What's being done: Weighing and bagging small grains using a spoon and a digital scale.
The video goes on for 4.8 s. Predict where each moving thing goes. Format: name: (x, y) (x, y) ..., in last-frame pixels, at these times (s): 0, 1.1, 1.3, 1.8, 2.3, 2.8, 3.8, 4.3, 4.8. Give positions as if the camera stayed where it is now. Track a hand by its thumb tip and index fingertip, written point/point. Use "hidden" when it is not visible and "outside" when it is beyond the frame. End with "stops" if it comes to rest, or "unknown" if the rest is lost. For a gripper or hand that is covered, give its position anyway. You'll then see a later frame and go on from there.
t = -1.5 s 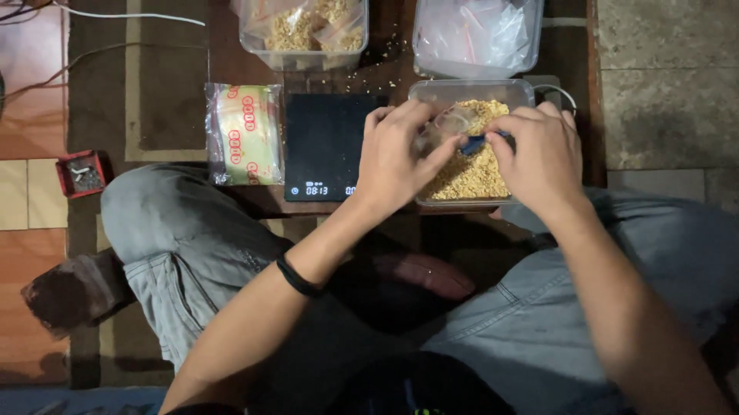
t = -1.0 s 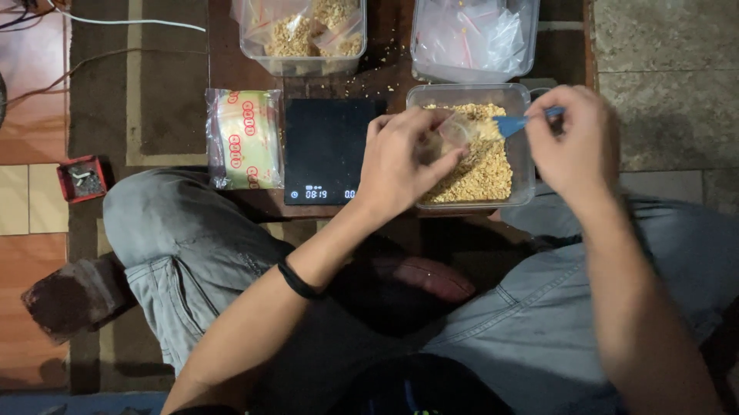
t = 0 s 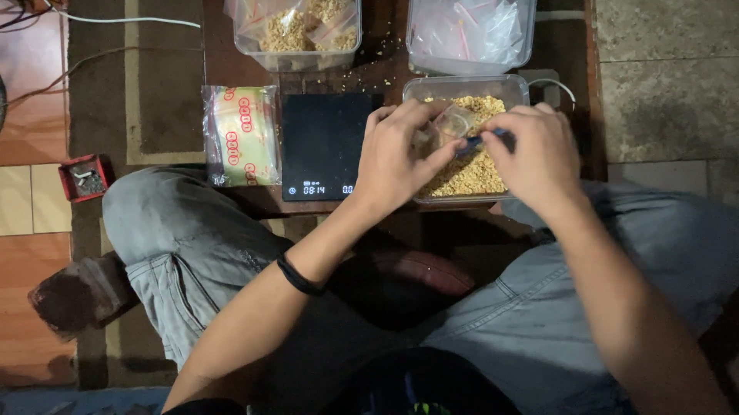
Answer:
blue plastic spoon: (477, 142) (483, 113) (517, 109) (481, 140) (527, 112) (493, 105) (494, 132) (480, 115) (490, 126)
left hand: (459, 148)/(450, 109) (464, 151)/(447, 106) (454, 147)/(449, 111) (461, 140)/(447, 117) (462, 152)/(444, 113) (460, 151)/(445, 109) (455, 145)/(441, 115) (458, 153)/(445, 110) (454, 137)/(435, 110)
right hand: (490, 137)/(489, 135) (513, 103)/(506, 102) (540, 102)/(543, 102) (492, 135)/(491, 134) (550, 105)/(543, 109) (526, 93)/(523, 95) (515, 125)/(512, 127) (501, 111)/(500, 104) (513, 124)/(506, 118)

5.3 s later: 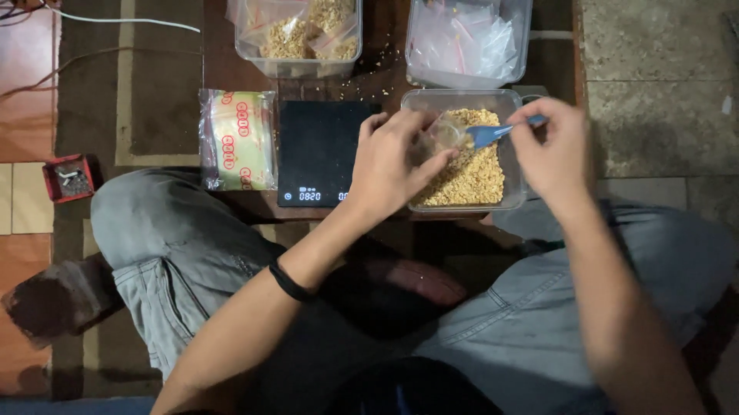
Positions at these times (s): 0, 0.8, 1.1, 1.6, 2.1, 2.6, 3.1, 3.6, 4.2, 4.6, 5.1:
blue plastic spoon: (499, 131) (516, 113) (483, 134) (501, 127) (505, 126) (509, 124) (508, 118) (483, 123) (480, 133) (485, 138) (492, 120)
right hand: (523, 128)/(510, 128) (539, 111)/(534, 108) (496, 132)/(493, 131) (522, 127)/(512, 127) (527, 123)/(519, 121) (533, 120)/(520, 115) (531, 111)/(520, 114) (507, 118)/(499, 114) (499, 132)/(496, 130) (512, 135)/(502, 132) (517, 118)/(514, 115)

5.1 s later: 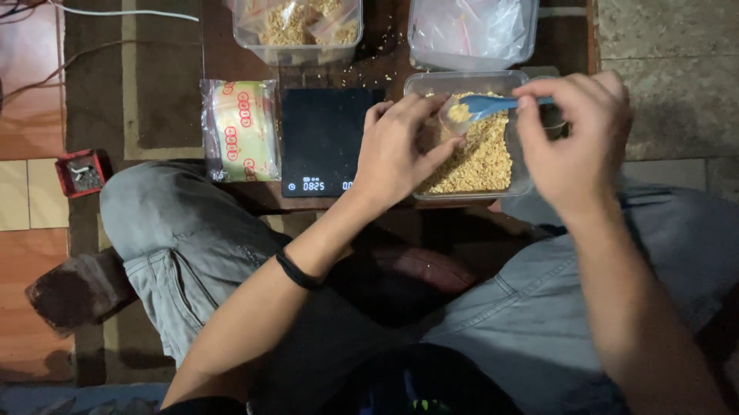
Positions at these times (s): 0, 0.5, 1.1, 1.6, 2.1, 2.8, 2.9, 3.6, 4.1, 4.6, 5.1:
blue plastic spoon: (499, 104) (492, 127) (526, 99) (522, 101) (484, 138) (530, 100) (528, 97) (478, 112) (504, 124) (497, 122) (513, 100)
right hand: (525, 101)/(522, 98) (515, 117)/(510, 115) (556, 87)/(551, 88) (552, 89)/(551, 91) (501, 127)/(500, 131) (554, 89)/(542, 91) (552, 87)/(541, 89) (499, 105)/(494, 99) (528, 118)/(523, 115) (517, 116)/(511, 111) (540, 92)/(534, 93)

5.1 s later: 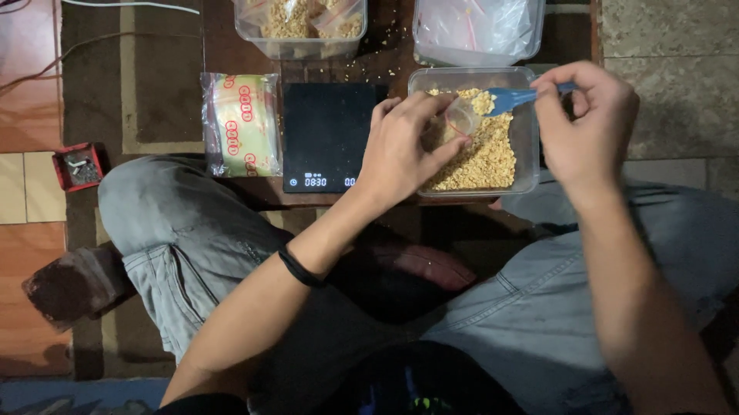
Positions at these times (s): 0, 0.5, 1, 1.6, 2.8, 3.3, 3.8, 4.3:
blue plastic spoon: (517, 97) (514, 115) (486, 125) (531, 97) hidden hidden hidden hidden
small clear zip bag: (454, 123) (452, 123) (446, 119) (448, 120) (455, 115) (490, 107) (492, 112) (490, 124)
left hand: (465, 142)/(450, 101) (462, 139)/(451, 103) (460, 132)/(452, 100) (457, 136)/(448, 99) (482, 133)/(445, 117) (479, 142)/(470, 125) (483, 155)/(463, 137) (434, 118)/(446, 110)
right hand: (544, 89)/(538, 90) (542, 105)/(537, 103) (505, 122)/(501, 122) (556, 85)/(549, 86) (463, 146)/(471, 97) (487, 122)/(490, 88) (492, 113)/(491, 99) (492, 133)/(487, 111)

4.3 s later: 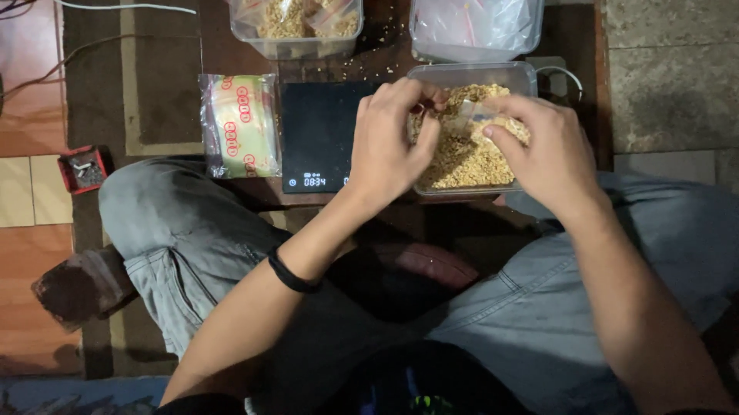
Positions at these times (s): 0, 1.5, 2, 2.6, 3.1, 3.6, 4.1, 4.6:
blue plastic spoon: hidden hidden hidden hidden hidden (520, 125) (523, 121) (492, 127)
small clear zip bag: (491, 122) (485, 105) (481, 114) (478, 119) (482, 128) outside outside outside
left hand: (430, 118)/(442, 110) (474, 117)/(454, 102) (465, 150)/(448, 137) (469, 139)/(456, 122) (474, 114)/(471, 113) outside outside outside
right hand: (492, 131)/(487, 108) (504, 102)/(493, 103) (469, 134)/(483, 102) (482, 120)/(484, 101) (495, 107)/(488, 110) (551, 93)/(537, 88) (531, 102)/(521, 100) (498, 137)/(494, 128)

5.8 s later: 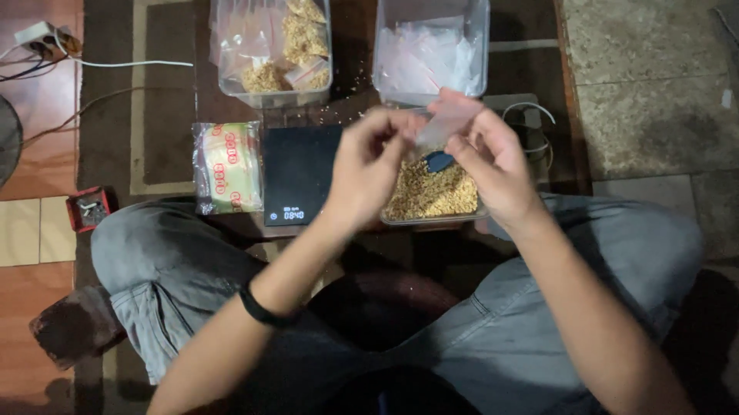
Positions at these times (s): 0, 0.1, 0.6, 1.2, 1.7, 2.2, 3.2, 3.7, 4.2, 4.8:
small clear zip bag: (445, 122) (433, 143) (442, 158) (427, 144) (424, 183) (417, 160) (427, 145) (448, 129) (418, 162) (407, 158)
left hand: (408, 141)/(423, 130) (413, 157)/(420, 149) (429, 168)/(432, 154) (395, 146)/(396, 150) (400, 173)/(399, 175) (417, 164)/(402, 137) (395, 134)/(389, 150) (383, 144)/(374, 115) (425, 178)/(419, 154) (431, 175)/(415, 130)
right hand: (449, 147)/(444, 96) (443, 125)/(426, 123) (437, 165)/(454, 151) (455, 139)/(445, 152) (450, 135)/(438, 116) (441, 156)/(435, 147) (467, 137)/(452, 139) (483, 135)/(482, 133) (437, 181)/(432, 167) (467, 134)/(450, 125)

